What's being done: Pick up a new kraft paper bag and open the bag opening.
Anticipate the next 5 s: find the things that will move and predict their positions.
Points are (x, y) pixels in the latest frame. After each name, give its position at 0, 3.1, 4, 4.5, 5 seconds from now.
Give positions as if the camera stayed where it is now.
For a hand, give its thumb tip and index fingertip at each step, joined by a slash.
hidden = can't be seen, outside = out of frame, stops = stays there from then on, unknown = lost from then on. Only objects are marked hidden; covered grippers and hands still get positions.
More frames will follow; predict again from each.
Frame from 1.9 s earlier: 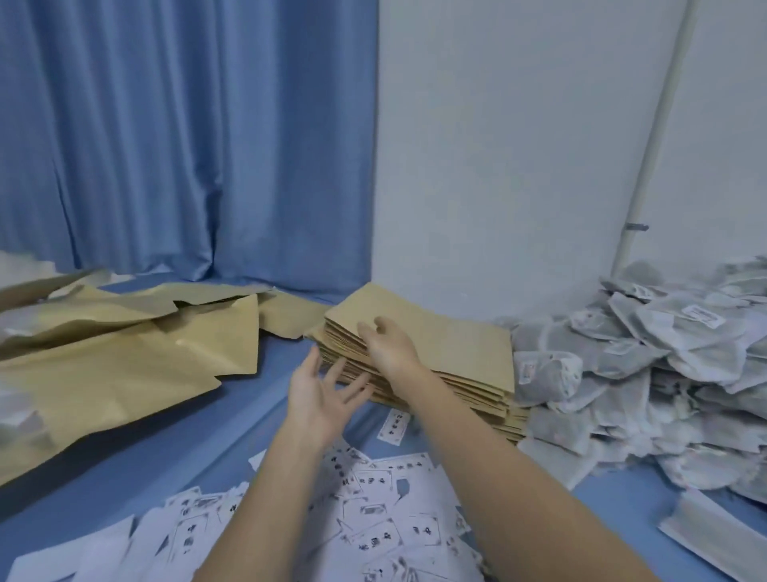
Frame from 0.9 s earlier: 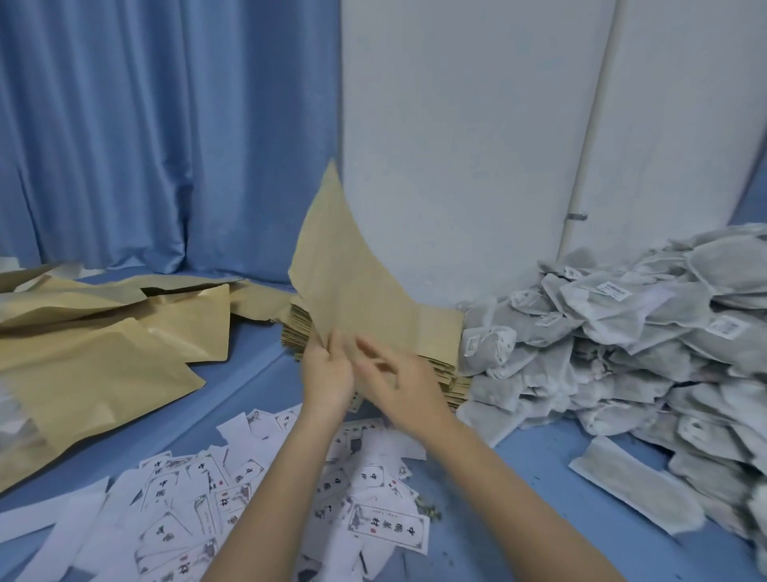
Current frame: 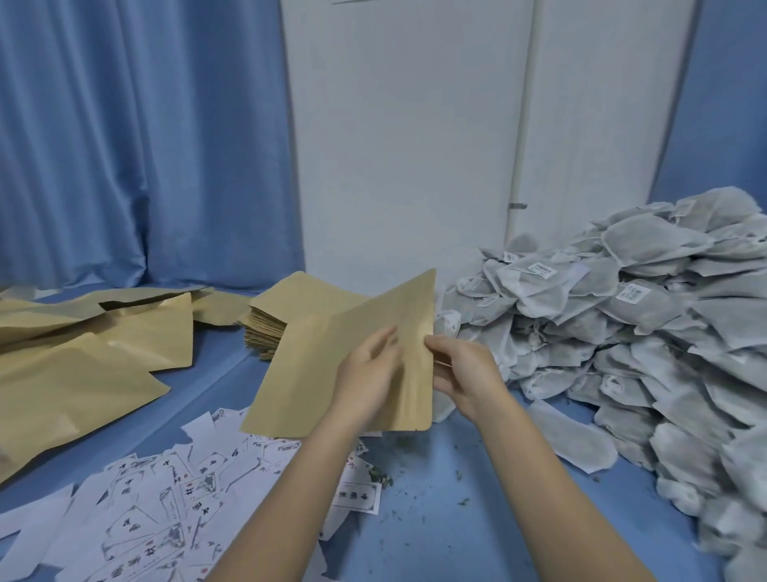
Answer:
kraft paper bag with window: (348, 360) (437, 348) (434, 388) (414, 380) (410, 378)
small white packet: (573, 436) (573, 436) (542, 394) hidden hidden
left hand: (405, 343)/(398, 319) (504, 397)/(517, 306) (483, 433)/(495, 348) (474, 404)/(468, 332) (465, 413)/(469, 338)
right hand: (423, 342)/(416, 343) (514, 346)/(511, 342) (530, 402)/(527, 380) (547, 383)/(577, 390) (572, 375)/(564, 374)

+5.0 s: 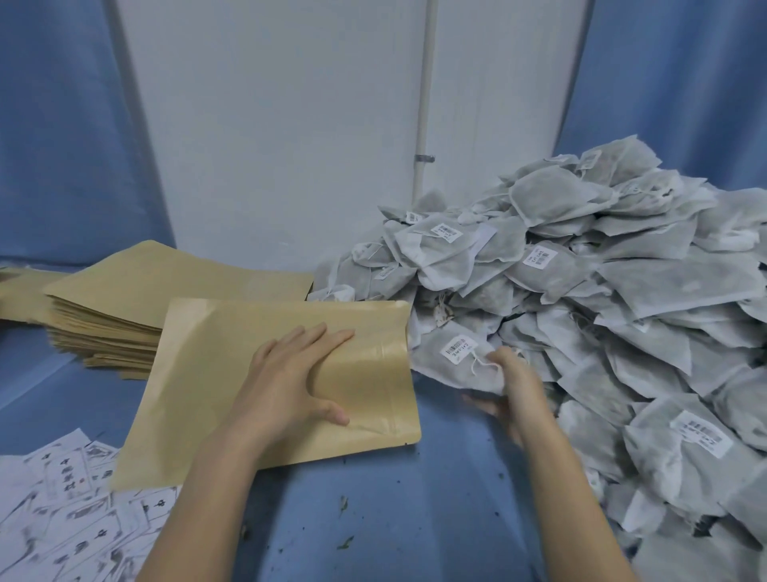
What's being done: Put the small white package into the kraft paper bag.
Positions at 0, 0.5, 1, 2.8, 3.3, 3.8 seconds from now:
kraft paper bag with window: (276, 386) (320, 386) (267, 362) (298, 376) (346, 393) (381, 418)
left hand: (352, 421)/(356, 324) (379, 439)/(398, 338) (358, 375)/(333, 282) (370, 415)/(367, 311) (409, 442)/(421, 334) (456, 465)/(470, 360)
right hand: (477, 357)/(468, 357) (382, 405)/(380, 386) (439, 261)/(422, 269) (480, 410)/(496, 406) (447, 393)/(450, 404) (466, 422)/(450, 398)

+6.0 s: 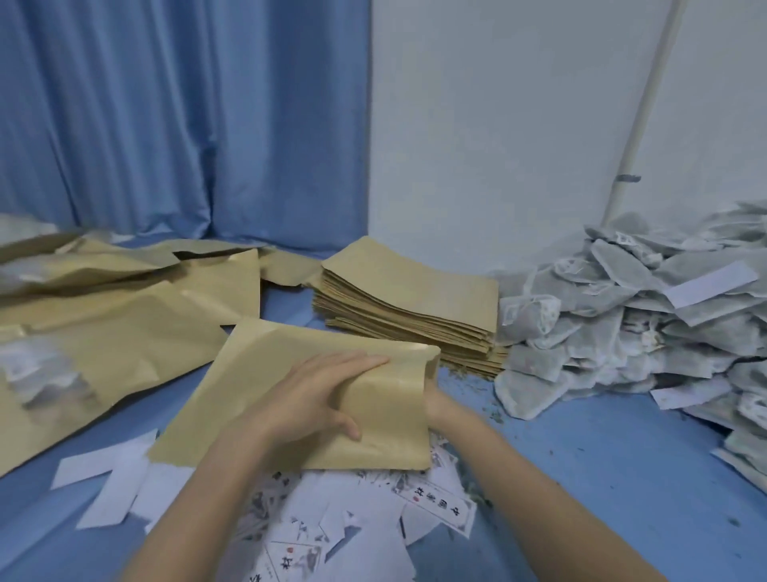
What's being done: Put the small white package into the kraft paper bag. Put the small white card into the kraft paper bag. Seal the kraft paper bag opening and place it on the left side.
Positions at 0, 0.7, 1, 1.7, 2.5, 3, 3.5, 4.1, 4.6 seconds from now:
kraft paper bag with window: (309, 396) (288, 396) (295, 395) (356, 385) (503, 270) (638, 361) (654, 382) (622, 386) (653, 392)
small white card: hidden (446, 433) (459, 362) hidden hidden hidden hidden hidden hidden
left hand: (364, 435)/(393, 354) (364, 388)/(375, 352) (364, 378)/(378, 345) (414, 338)/(429, 297) (468, 145)/(481, 178) (562, 173)/(563, 197) (584, 206)/(598, 226) (558, 210)/(554, 220) (599, 215)/(583, 230)
right hand: (400, 383)/(398, 383) (429, 423)/(441, 420) (471, 374)/(467, 368) (422, 382)/(407, 347) (689, 134)/(684, 214) (739, 188)/(739, 181) (715, 289)/(704, 288) (700, 231)/outside (592, 224)/(618, 233)

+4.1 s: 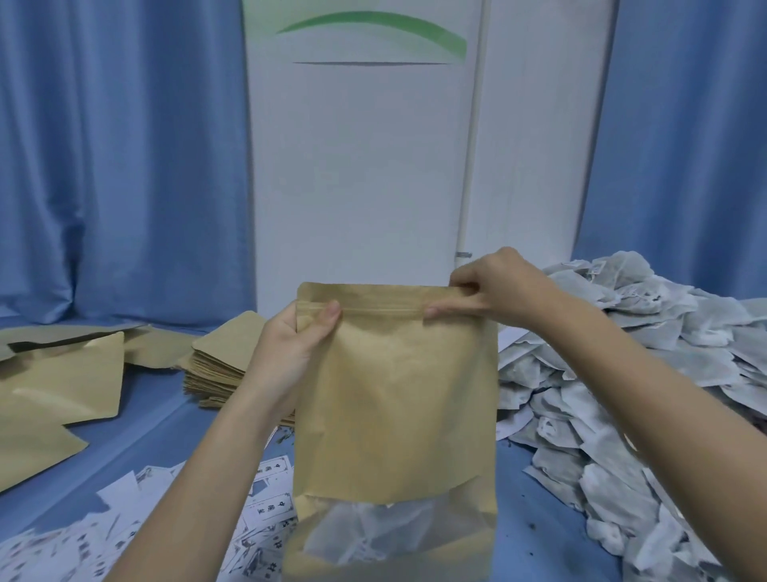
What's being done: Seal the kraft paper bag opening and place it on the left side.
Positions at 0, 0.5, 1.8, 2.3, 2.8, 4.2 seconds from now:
kraft paper bag with window: (395, 430) (420, 429) (419, 424) (432, 427) (411, 425) (420, 427)
left hand: (341, 304)/(348, 308) (370, 306)/(371, 314) (353, 306)/(351, 317) (362, 306)/(357, 324) (329, 308)/(328, 314) (346, 311)/(344, 323)
right hand: (424, 315)/(476, 299) (371, 310)/(394, 315) (395, 322)/(433, 318) (393, 327)/(441, 313) (441, 325)/(467, 316) (411, 314)/(468, 319)

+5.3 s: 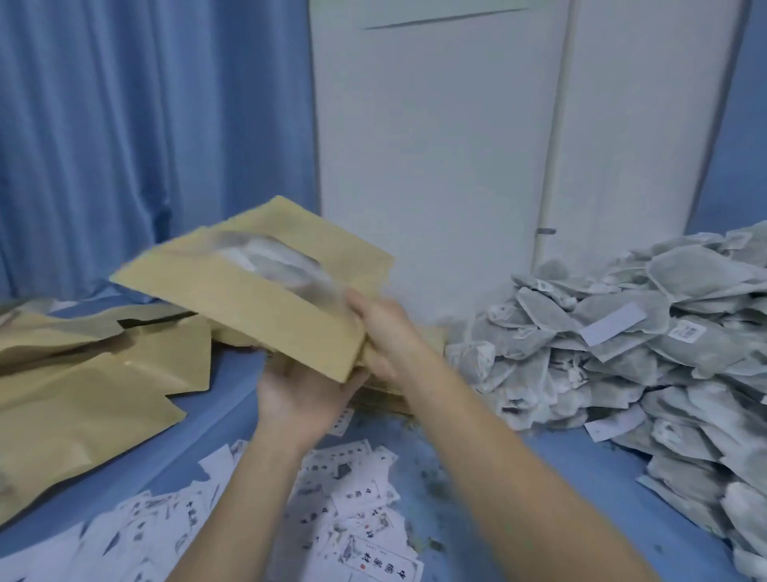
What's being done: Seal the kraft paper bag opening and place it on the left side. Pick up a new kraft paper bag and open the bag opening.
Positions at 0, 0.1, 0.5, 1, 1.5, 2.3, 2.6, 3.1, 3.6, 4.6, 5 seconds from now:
kraft paper bag with window: (264, 278) (135, 238) (78, 359) (78, 359) (78, 359) (78, 359) (78, 359) (78, 359) (78, 359) hidden hidden
kraft paper bag: (425, 342) (425, 342) (358, 336) (359, 348) (318, 314) (405, 393) (404, 394) (423, 401) (427, 392) (434, 334) (462, 350)
left hand: (303, 340)/(329, 323) (266, 326)/(301, 311) (274, 357)/(295, 358) (327, 351)/(335, 366) (312, 341)/(324, 345) (470, 441)/(432, 365) (498, 359)/(473, 370) (483, 384)/(504, 400) (500, 386)/(506, 413) (553, 470)/(577, 439) unknown
right hand: (339, 292)/(325, 299) (240, 245)/(226, 286) (295, 336)/(306, 337) (332, 377)/(349, 368) (330, 378)/(322, 348) (481, 380)/(485, 385) (474, 395)/(473, 405) (500, 399)/(494, 403) (537, 404)/(541, 433) (555, 394)/(545, 385) unknown

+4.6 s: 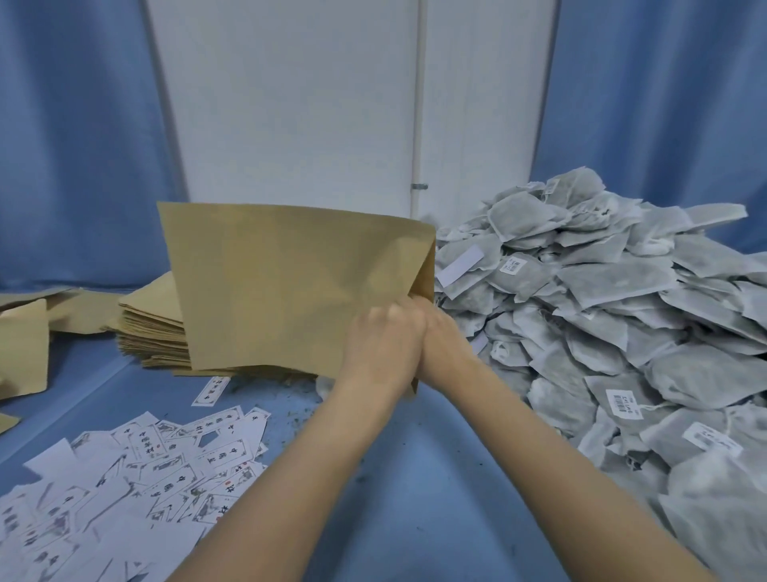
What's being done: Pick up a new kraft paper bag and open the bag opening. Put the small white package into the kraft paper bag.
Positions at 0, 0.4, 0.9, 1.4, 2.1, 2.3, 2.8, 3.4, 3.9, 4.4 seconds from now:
kraft paper bag: (300, 292) (327, 302) (365, 316) (340, 347) (333, 339) (334, 340) (335, 330) (330, 335) (337, 336) (343, 329)
small white packet: (471, 256) (471, 256) (471, 256) (471, 256) (471, 256) (471, 256) (471, 256) (470, 254) (461, 272) hidden

